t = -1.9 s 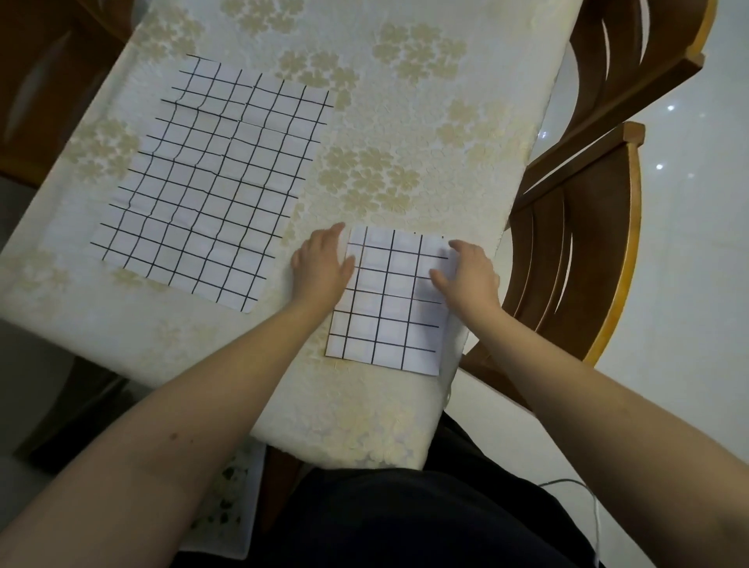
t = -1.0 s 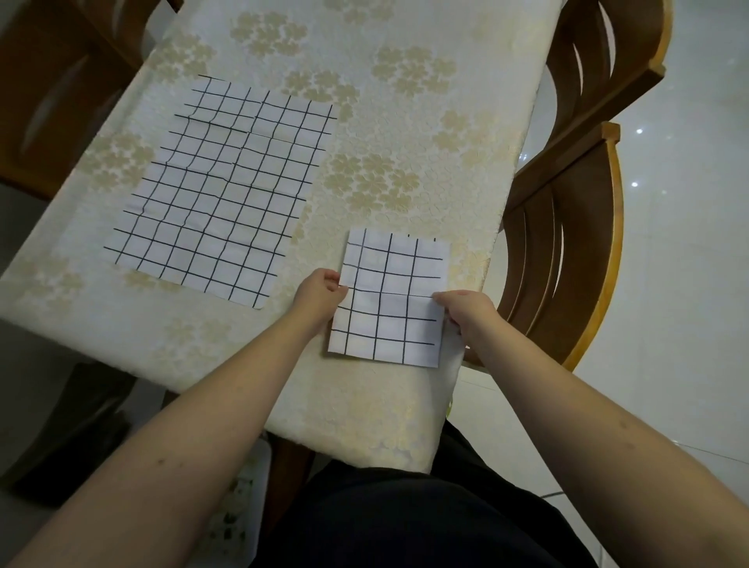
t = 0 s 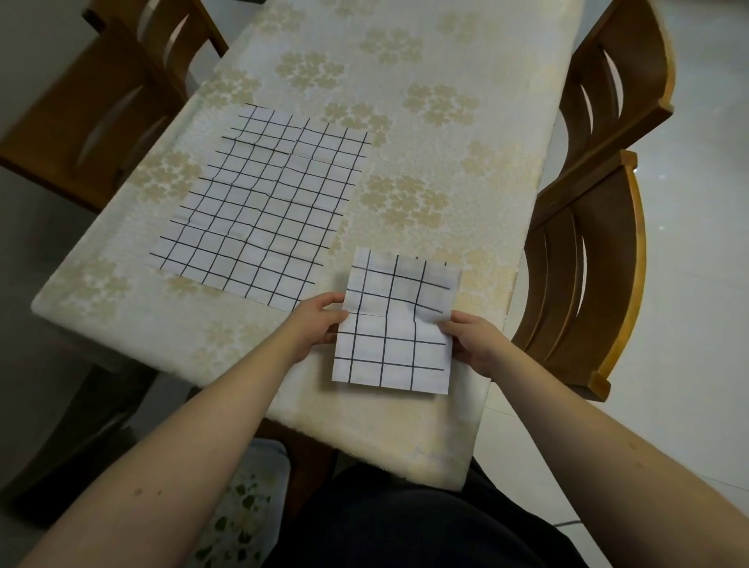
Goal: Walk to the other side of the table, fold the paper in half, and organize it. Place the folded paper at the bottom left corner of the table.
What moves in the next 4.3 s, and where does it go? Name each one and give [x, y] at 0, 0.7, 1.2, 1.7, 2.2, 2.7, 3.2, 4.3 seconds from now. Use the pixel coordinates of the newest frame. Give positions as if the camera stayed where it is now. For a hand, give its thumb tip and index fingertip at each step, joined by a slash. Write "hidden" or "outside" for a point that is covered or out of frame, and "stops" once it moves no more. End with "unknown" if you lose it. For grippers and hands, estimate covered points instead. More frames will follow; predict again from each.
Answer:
white grid-patterned paper: [398, 320] [392, 353] [389, 358] [392, 347] [398, 345] [401, 356] [399, 352] outside
left hand: [346, 314]/[349, 300] [349, 328]/[338, 320] [353, 328]/[352, 315] [356, 344]/[350, 340] [356, 344]/[351, 341] [354, 347]/[354, 341] [348, 354]/[353, 348] [701, 485]/[708, 482]
right hand: [440, 329]/[428, 321] [442, 318]/[441, 310] [398, 325]/[399, 323] [402, 314]/[407, 295] [413, 346]/[425, 312] [410, 331]/[420, 325] [436, 347]/[439, 351] outside

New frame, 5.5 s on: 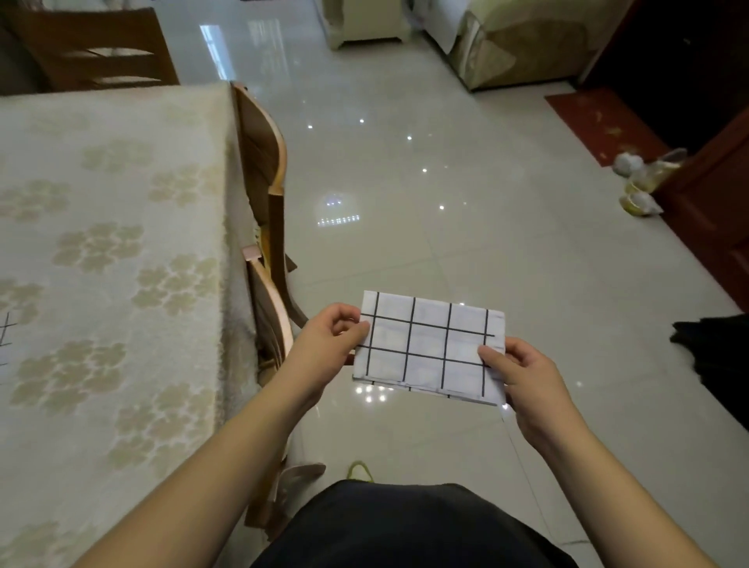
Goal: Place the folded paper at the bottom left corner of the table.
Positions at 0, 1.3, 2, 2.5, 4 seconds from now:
white grid-patterned paper: [429, 347] [387, 139] [331, 72] [311, 22] outside
left hand: [367, 322]/[366, 320] [343, 139]/[338, 135] [291, 71]/[285, 64] [279, 30]/[273, 25] outside
right hand: [482, 348]/[479, 341] [422, 129]/[417, 125] [360, 66]/[356, 61] [332, 11]/[326, 6] outside

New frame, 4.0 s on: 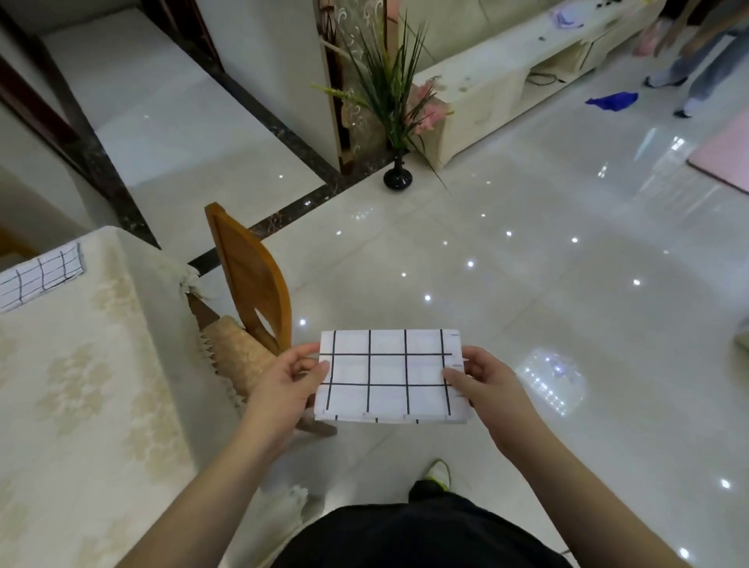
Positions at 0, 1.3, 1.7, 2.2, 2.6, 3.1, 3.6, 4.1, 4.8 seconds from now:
white grid-patterned paper: [390, 375] [301, 147] [276, 110] [210, 106] [147, 103] [85, 112] [17, 123] outside outside
left hand: [325, 366]/[323, 346] [265, 173]/[257, 166] [245, 143]/[237, 139] [186, 140]/[177, 138] [129, 139]/[117, 136] [80, 150]/[66, 149] [34, 162]/[19, 166] [15, 217]/[6, 231] [52, 252]/[62, 261]
right hand: [446, 371]/[441, 353] [334, 141]/[327, 137] [298, 102]/[290, 98] [230, 96]/[221, 92] [166, 91]/[158, 89] [98, 106]/[87, 107] [12, 120]/[2, 126] outside outside

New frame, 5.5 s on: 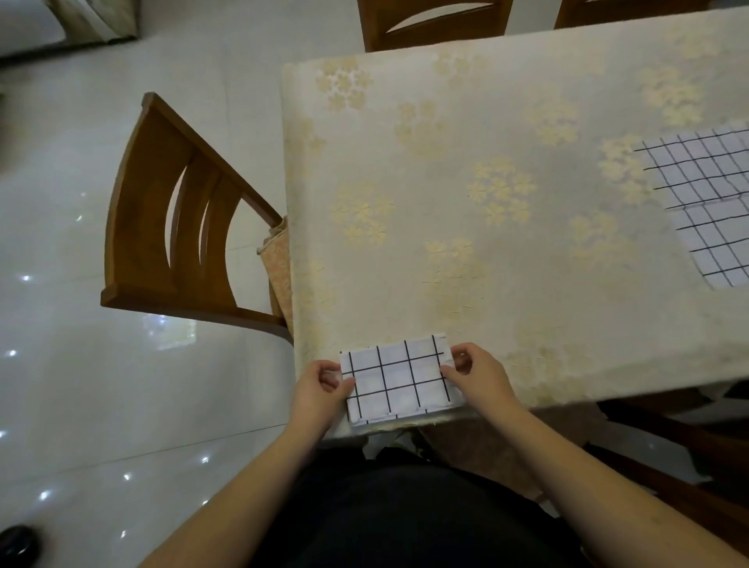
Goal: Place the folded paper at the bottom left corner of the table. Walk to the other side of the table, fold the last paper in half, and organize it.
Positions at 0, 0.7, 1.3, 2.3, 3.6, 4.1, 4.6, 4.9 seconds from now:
white grid-patterned paper: [399, 379] [393, 381] [388, 380] [290, 457] hidden hidden hidden hidden
left hand: [351, 376]/[339, 368] [389, 398]/[372, 350] [379, 409]/[364, 342] [51, 513]/[44, 442] outside outside outside outside
right hand: [442, 363]/[451, 351] [397, 373]/[407, 338] [403, 372]/[420, 328] [136, 463]/[145, 404] outside outside outside/[23, 27] outside

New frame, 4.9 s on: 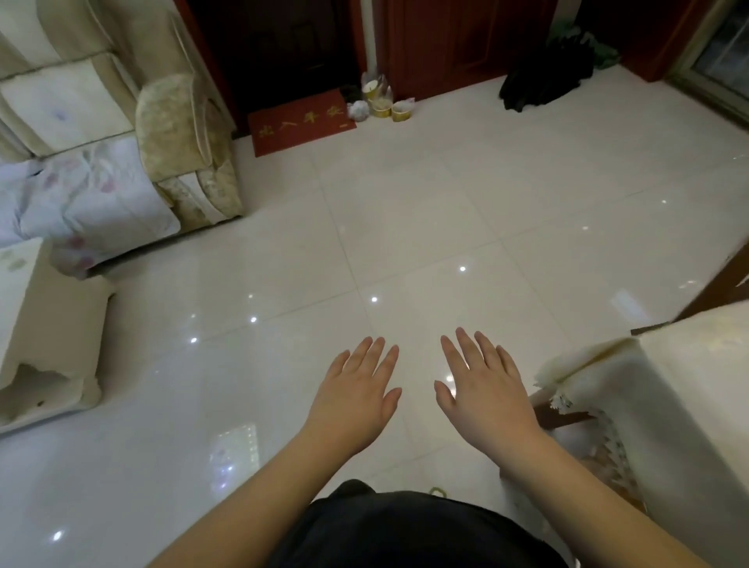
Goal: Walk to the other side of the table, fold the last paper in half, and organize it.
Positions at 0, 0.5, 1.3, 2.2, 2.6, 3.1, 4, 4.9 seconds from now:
left hand: [400, 381]/[394, 337] [397, 219]/[405, 191] [588, 109]/[592, 113] [744, 31]/outside outside outside outside outside
right hand: [437, 372]/[446, 326] [430, 221]/[447, 210] [617, 117]/[634, 112] outside outside outside outside outside

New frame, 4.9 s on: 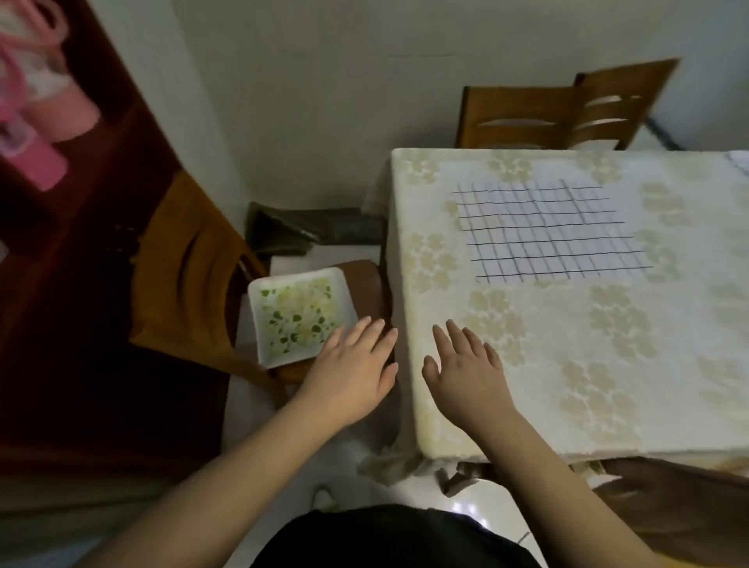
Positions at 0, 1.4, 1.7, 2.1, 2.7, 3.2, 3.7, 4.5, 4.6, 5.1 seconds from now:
white grid-patterned paper: [547, 230] [542, 220] [534, 226] [521, 251] [517, 302] [514, 327] stops
left hand: [397, 359]/[397, 320] [452, 272]/[456, 256] [454, 279]/[464, 265] [436, 297]/[458, 284] [444, 343]/[468, 334] [435, 380]/[460, 361] [465, 301]/[472, 295] [474, 270]/[466, 271] [471, 271]/[462, 263] [470, 272]/[464, 262]
right hand: [428, 353]/[437, 319] [465, 292]/[483, 276] [468, 298]/[488, 288] [464, 340]/[489, 335] [472, 409]/[489, 408] [488, 436]/[494, 434] [529, 401]/[546, 398] [577, 370]/[581, 392] [578, 367]/[583, 390] [581, 366]/[568, 373]

